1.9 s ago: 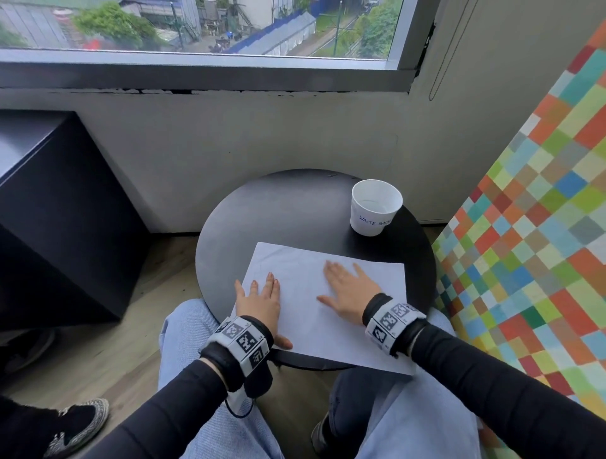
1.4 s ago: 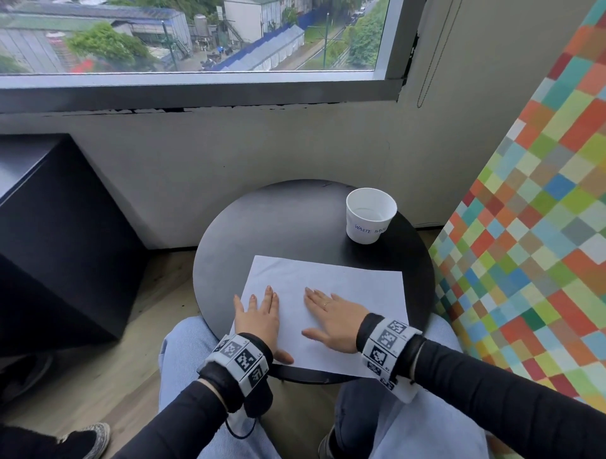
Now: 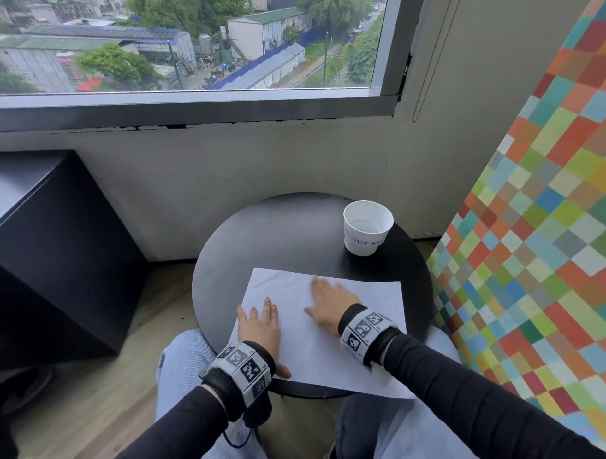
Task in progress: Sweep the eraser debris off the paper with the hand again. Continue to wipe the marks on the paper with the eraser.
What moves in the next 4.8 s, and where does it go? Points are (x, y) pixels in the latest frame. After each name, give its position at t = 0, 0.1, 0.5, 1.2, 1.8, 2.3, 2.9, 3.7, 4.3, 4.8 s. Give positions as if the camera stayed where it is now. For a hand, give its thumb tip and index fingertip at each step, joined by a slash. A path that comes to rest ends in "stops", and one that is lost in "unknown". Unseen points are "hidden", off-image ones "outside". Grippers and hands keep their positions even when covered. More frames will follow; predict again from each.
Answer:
small grey eraser: (365, 334) (365, 334) (365, 334) (365, 334) (365, 334) (365, 334) (365, 334) (365, 334) (365, 334) (293, 349)
left hand: (288, 371)/(271, 298) (288, 370)/(270, 298) (288, 369)/(271, 298) (288, 369)/(271, 298) (288, 370)/(271, 298) (287, 371)/(270, 298) (288, 371)/(271, 299) (288, 369)/(271, 299) (294, 369)/(268, 301) (274, 372)/(278, 303)
right hand: (307, 304)/(314, 277) (310, 297)/(321, 270) (309, 309)/(318, 280) (314, 370)/(304, 331) (325, 343)/(326, 297) (322, 389)/(310, 343) (342, 314)/(357, 282) (355, 316)/(370, 289) (357, 337)/(365, 326) (291, 353)/(308, 343)

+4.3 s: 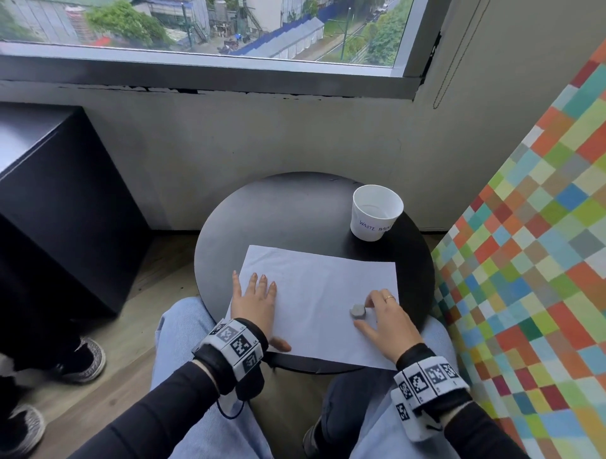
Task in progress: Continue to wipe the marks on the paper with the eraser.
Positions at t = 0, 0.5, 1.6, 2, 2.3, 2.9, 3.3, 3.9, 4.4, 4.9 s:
small grey eraser: (358, 310) (294, 323) (284, 320) (282, 318) (283, 317) (283, 323) (280, 339) (282, 340) (288, 336) (293, 328)
left hand: (290, 344)/(270, 276) (271, 345)/(280, 280) (264, 343)/(286, 279) stops
right hand: (355, 319)/(364, 309) (289, 328)/(307, 320) (289, 315)/(293, 313) (286, 316)/(289, 314) (286, 314)/(290, 312) (286, 319)/(290, 318) (284, 332)/(287, 331) (284, 334)/(286, 332) (291, 332)/(295, 330) (294, 325)/(298, 325)

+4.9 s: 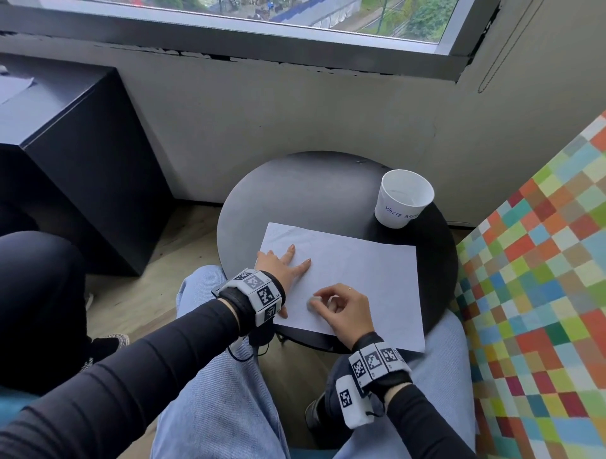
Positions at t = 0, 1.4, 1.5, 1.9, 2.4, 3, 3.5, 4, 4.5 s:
small grey eraser: (312, 304) (296, 313) (304, 298) (302, 299) (297, 306) (298, 302) (300, 295) (290, 310) (301, 290)
right hand: (311, 302)/(314, 303) (294, 307)/(298, 307) (300, 298)/(304, 296) (296, 302)/(300, 300) (296, 304)/(300, 303) (295, 297)/(299, 298) (299, 292)/(302, 293) (292, 302)/(294, 303) (298, 290)/(300, 289)

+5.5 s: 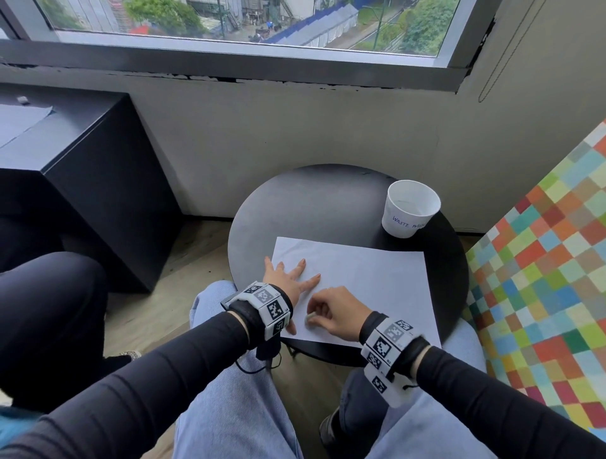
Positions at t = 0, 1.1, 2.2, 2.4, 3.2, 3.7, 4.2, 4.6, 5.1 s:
small grey eraser: (310, 320) (309, 329) (309, 326) (303, 315) (296, 312) (306, 328) (303, 305) stops
left hand: (290, 332)/(316, 271) (291, 332)/(317, 271) (291, 333)/(315, 269) (287, 332)/(309, 265) (291, 332)/(305, 262) (291, 332)/(303, 261) stops
right hand: (307, 318)/(310, 315) (306, 324)/(310, 319) (303, 326)/(308, 322) (299, 313)/(303, 310) (295, 314)/(298, 310) (302, 326)/(305, 321) (301, 303)/(307, 301) stops

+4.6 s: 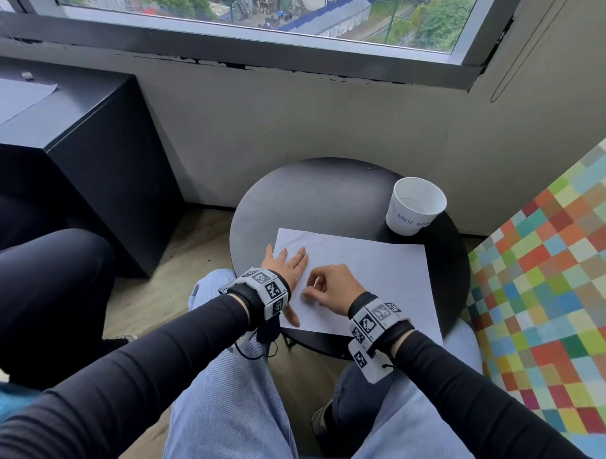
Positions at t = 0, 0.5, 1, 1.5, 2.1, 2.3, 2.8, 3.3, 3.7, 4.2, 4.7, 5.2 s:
white sheet of paper: (350, 281) (350, 281) (350, 281) (350, 281) (350, 281) (350, 281) (350, 281) (351, 281) (353, 297) (354, 305) stops
small grey eraser: (306, 295) (304, 296) (303, 300) (311, 281) (316, 285) (308, 302) (321, 285) (322, 296) (362, 290) (354, 293) (325, 291) (338, 275)
left hand: (297, 324)/(303, 251) (297, 324)/(303, 251) (297, 324)/(304, 251) (297, 324)/(304, 251) (296, 324)/(311, 254) (297, 324)/(312, 253) (296, 324)/(311, 253) (296, 326)/(311, 254) (284, 326)/(316, 260) (321, 306)/(319, 248) (320, 307)/(329, 252) (321, 306)/(328, 251)
right hand: (303, 293)/(309, 293) (301, 292)/(308, 292) (302, 294)/(308, 293) (309, 278)/(315, 278) (315, 281)/(321, 281) (306, 299)/(313, 296) (315, 290)/(322, 288) (322, 295)/(329, 293) (362, 290)/(368, 290) (353, 289)/(358, 290) (327, 285)/(327, 284) (337, 274)/(337, 273)

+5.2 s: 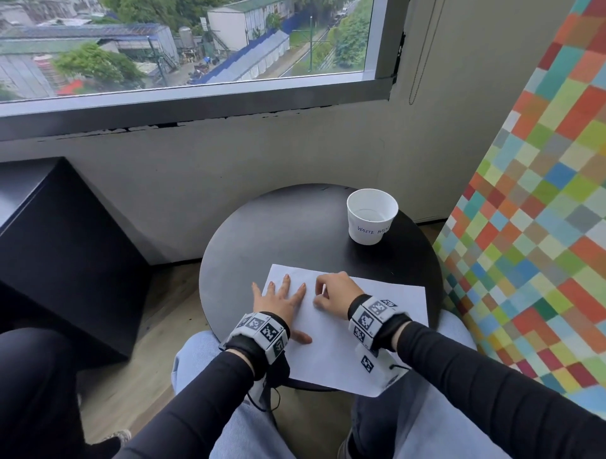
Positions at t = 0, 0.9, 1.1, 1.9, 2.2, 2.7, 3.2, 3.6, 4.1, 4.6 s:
white sheet of paper: (340, 327) (340, 327) (340, 327) (340, 327) (340, 327) (340, 327) (340, 327) (340, 327) (336, 352) (332, 352)
small grey eraser: (317, 304) hidden hidden hidden hidden (307, 307) (303, 316) (323, 291) (376, 297) (356, 318)
left hand: (310, 340)/(302, 281) (309, 340)/(298, 280) (309, 339)/(295, 280) (311, 339)/(292, 280) (311, 339)/(291, 279) (311, 339)/(288, 279) (312, 339)/(289, 279) (310, 339)/(288, 280) (288, 337)/(301, 271) (316, 314)/(284, 274)
right hand: (316, 303)/(315, 302) (314, 320)/(313, 319) (323, 292)/(322, 291) (311, 309)/(311, 309) (308, 308)/(309, 309) (304, 305)/(306, 305) (302, 307)/(303, 306) (323, 288)/(329, 286) (376, 297)/(383, 294) (356, 320)/(363, 321)

